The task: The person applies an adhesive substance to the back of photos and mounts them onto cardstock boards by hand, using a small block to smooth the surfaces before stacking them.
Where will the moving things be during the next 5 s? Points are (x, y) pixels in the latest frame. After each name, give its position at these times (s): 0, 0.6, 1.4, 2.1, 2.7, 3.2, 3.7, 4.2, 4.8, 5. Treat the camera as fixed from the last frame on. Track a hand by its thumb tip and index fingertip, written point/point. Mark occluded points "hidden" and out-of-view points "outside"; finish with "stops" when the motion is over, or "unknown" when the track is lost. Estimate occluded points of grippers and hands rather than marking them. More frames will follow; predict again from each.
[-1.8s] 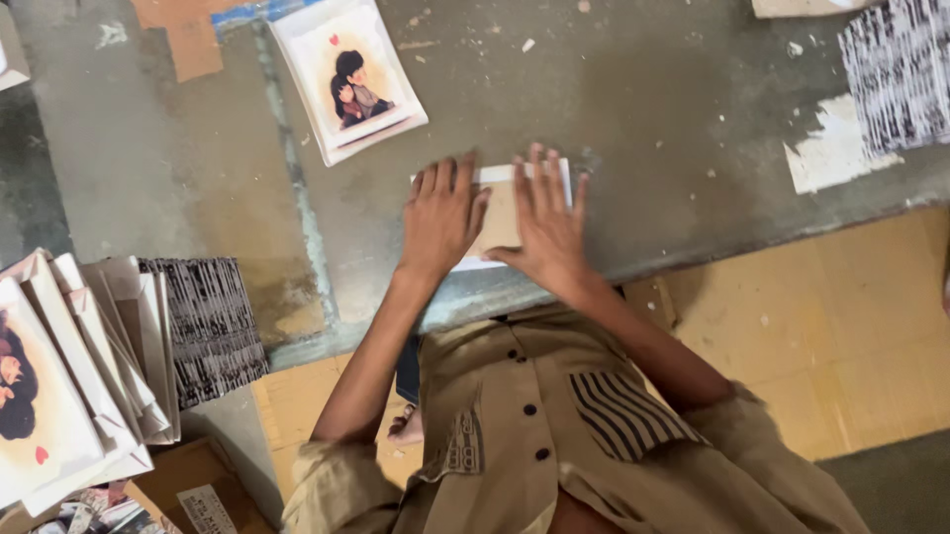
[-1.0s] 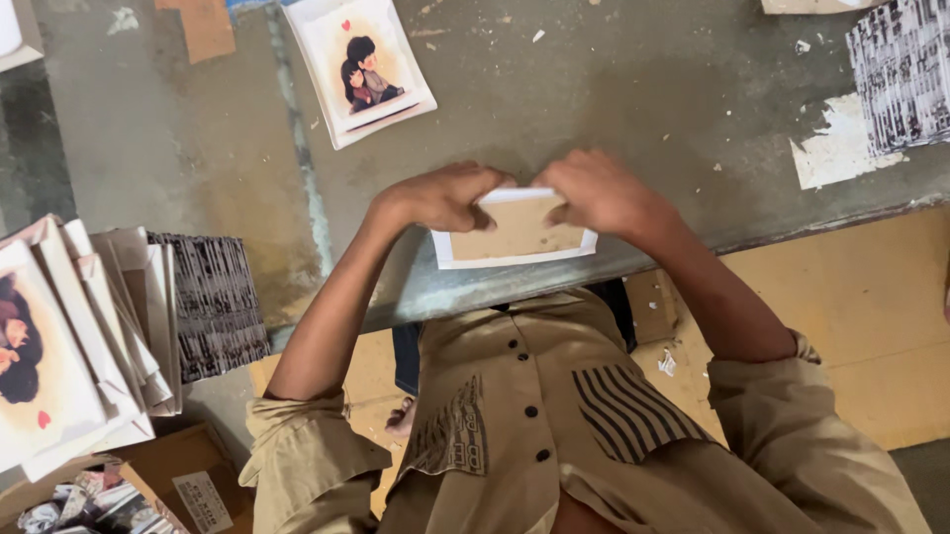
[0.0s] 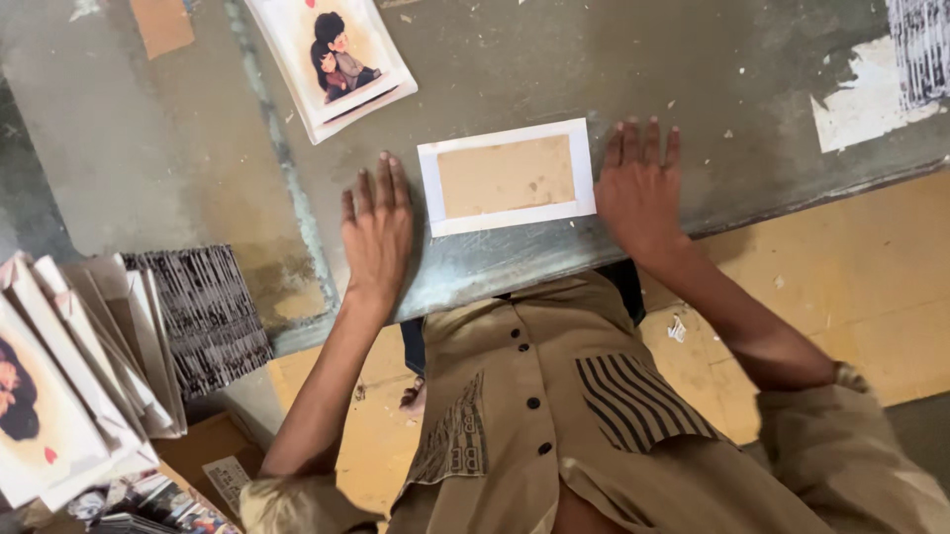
white-edged couple photo on brown backing board: (506, 177) (510, 168) (503, 187) (499, 184) (504, 179) (504, 218) (525, 244) (501, 234) (503, 245) (504, 250)
left hand: (398, 200)/(388, 157) (521, 189)/(493, 127) (481, 193)/(454, 162) (487, 200)/(467, 160) (436, 205)/(409, 171) (474, 196)/(448, 218) (464, 180)/(485, 195) (463, 175)/(466, 167) (448, 198)/(457, 180) (471, 221)/(473, 184)
right hand: (609, 166)/(625, 124) (504, 227)/(526, 137) (526, 177)/(537, 155) (526, 180)/(513, 153) (577, 179)/(600, 146) (541, 245)/(618, 156) (563, 144)/(531, 158) (523, 160)/(518, 159) (517, 182)/(514, 169) (510, 194)/(509, 169)

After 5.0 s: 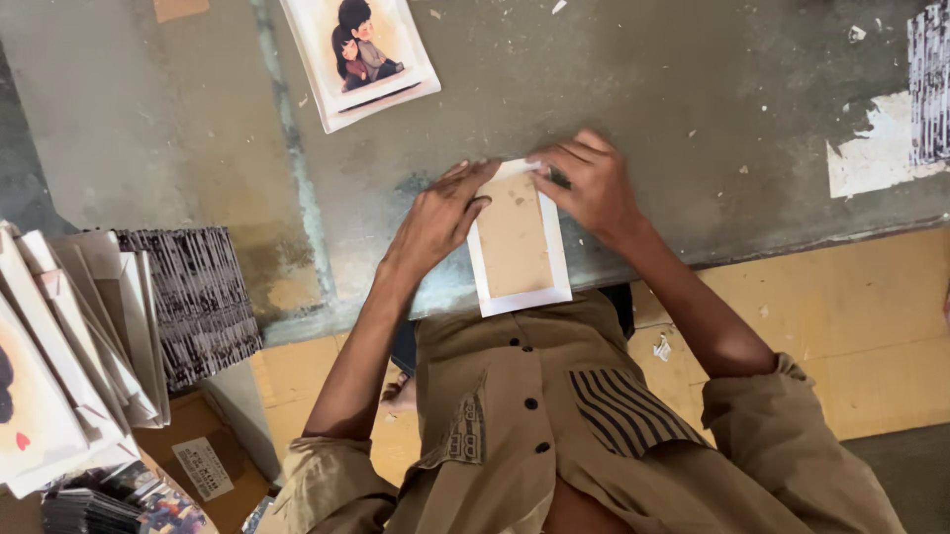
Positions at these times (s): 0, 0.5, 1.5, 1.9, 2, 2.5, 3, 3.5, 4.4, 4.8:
white-edged couple photo on brown backing board: (515, 237) (510, 232) (503, 236) (499, 251) (505, 207) (540, 182) (517, 196) (509, 198) (493, 226) (487, 246)
left hand: (484, 204)/(489, 166) (453, 104)/(470, 105) (550, 114)/(539, 96) (513, 173)/(499, 168) (463, 145)/(471, 145) (477, 177)/(498, 160) (452, 148)/(477, 157) (451, 145)/(465, 149) (471, 201)/(463, 153) (474, 205)/(474, 170)
right hand: (527, 180)/(528, 155) (504, 236)/(500, 171) (494, 265)/(561, 167) (505, 281)/(577, 190) (520, 250)/(614, 184) (595, 136)/(561, 136) (570, 122)/(548, 133) (548, 119)/(537, 125) (528, 182)/(527, 152) (483, 232)/(471, 176)

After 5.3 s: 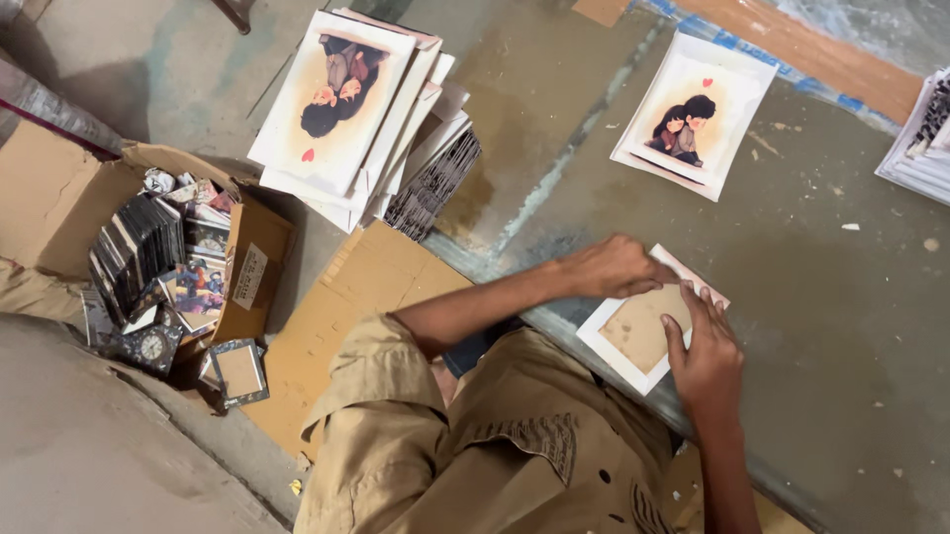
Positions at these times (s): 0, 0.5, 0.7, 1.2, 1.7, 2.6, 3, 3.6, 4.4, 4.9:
white-edged couple photo on brown backing board: (650, 320) (665, 325) (673, 321) (642, 326) (664, 300) (667, 285) (325, 121) (345, 131) stops
white-edged couple photo on brown backing board: (693, 117) (693, 117) (693, 117) (693, 117) (693, 117) (693, 117) (693, 117) (712, 124) (664, 341) (677, 315)
left hand: (656, 288)/(680, 280) (791, 214)/(797, 173) (760, 280)/(791, 239) (797, 323)/(825, 290) (748, 277)/(720, 251) (671, 254)/(678, 243) (236, 182)/(234, 196) (434, 282)/(450, 264) (659, 313)/(696, 307) (681, 288)/(716, 273)
right hand: (666, 319)/(686, 287) (662, 325)/(709, 299) (663, 321)/(742, 305) (650, 314)/(793, 327) (626, 343)/(754, 326) (651, 343)/(751, 340) (655, 278)/(699, 247) (688, 169)/(692, 152) (726, 362)/(728, 344) (705, 316)/(722, 279)

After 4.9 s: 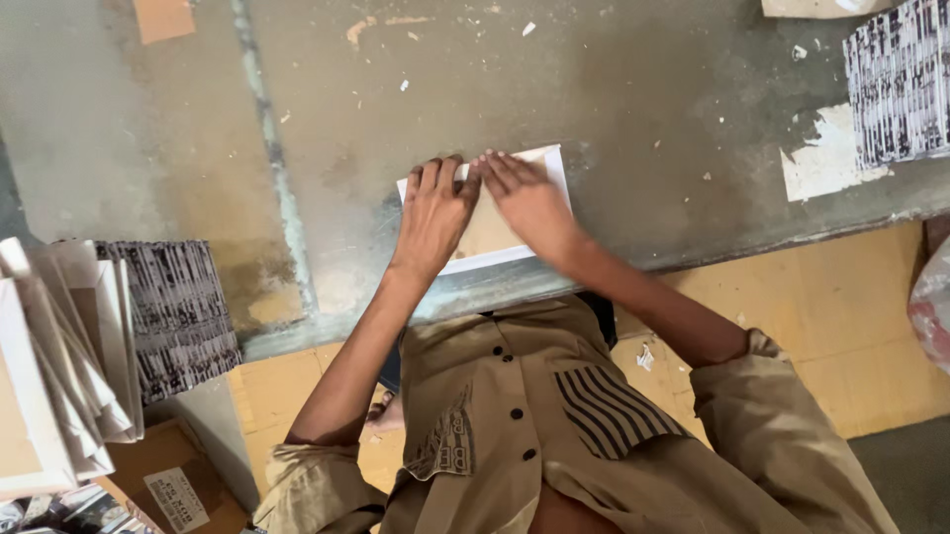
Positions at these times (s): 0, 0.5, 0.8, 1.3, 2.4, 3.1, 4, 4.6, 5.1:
white-edged couple photo on brown backing board: (487, 212) (495, 207) (483, 200) (481, 195) outside outside (520, 234) (493, 222) (505, 222)
left hand: (463, 195)/(473, 161) (388, 232)/(368, 193) (460, 179)/(460, 141) (398, 234)/(382, 190) outside outside (467, 225)/(493, 191) (459, 214)/(466, 177) (431, 222)/(432, 189)
right hand: (504, 194)/(487, 157) (560, 185)/(598, 157) (486, 177)/(486, 144) (527, 150)/(526, 146) (584, 245)/(598, 224) (583, 179)/(602, 147) (533, 198)/(520, 171) (507, 212)/(490, 182) (529, 227)/(578, 155)

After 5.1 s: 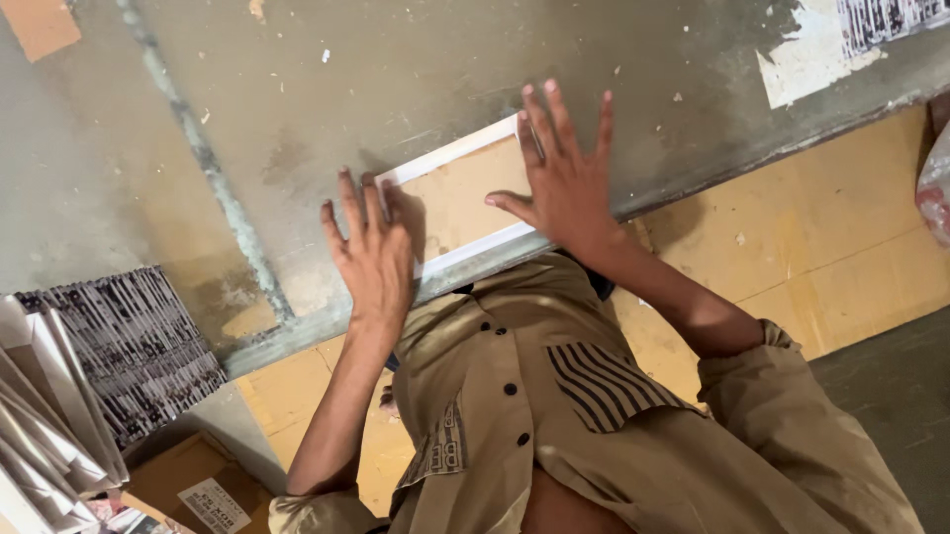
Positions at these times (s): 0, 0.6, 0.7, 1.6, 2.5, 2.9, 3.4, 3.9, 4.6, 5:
white-edged couple photo on brown backing board: (463, 199) (455, 197) (457, 202) (455, 194) (453, 198) (445, 199) (469, 205) (431, 169) (453, 197) (463, 215)
left hand: (384, 218)/(377, 184) (443, 190)/(429, 134) (445, 191)/(433, 139) (445, 202)/(454, 155) (403, 230)/(353, 186) (448, 216)/(396, 172) (428, 160)/(404, 165) (410, 234)/(406, 215) (430, 212)/(440, 149) (428, 234)/(421, 181)
right hand: (486, 202)/(521, 113) (472, 229)/(461, 130) (476, 230)/(464, 137) (479, 219)/(472, 148) (478, 211)/(512, 117) (458, 218)/(475, 133) (453, 270)/(490, 141) (500, 204)/(498, 165) (492, 166)/(470, 139) (489, 218)/(491, 162)

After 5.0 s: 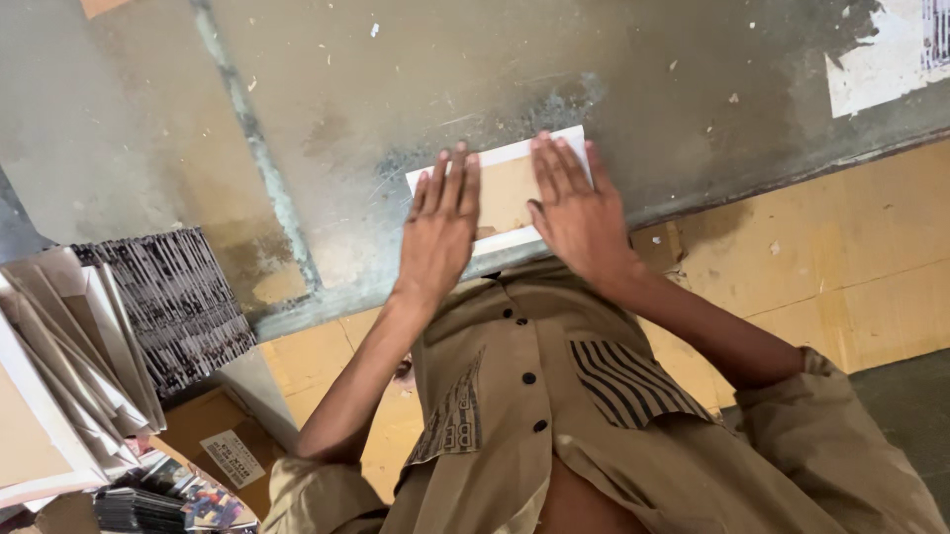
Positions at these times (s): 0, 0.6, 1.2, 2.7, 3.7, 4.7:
white-edged couple photo on brown backing board: (505, 196) (482, 200) (492, 185) (481, 201) (483, 216) (493, 205)
left hand: (466, 211)/(468, 156) (504, 198)/(466, 135) (469, 187)/(433, 145) (423, 198)/(407, 171) (397, 191)/(404, 196) (443, 228)/(442, 194)
right hand: (531, 203)/(541, 146) (477, 236)/(483, 155) (487, 233)/(506, 146) (541, 146)/(533, 156) (556, 153)/(549, 158) (563, 139)/(547, 146)

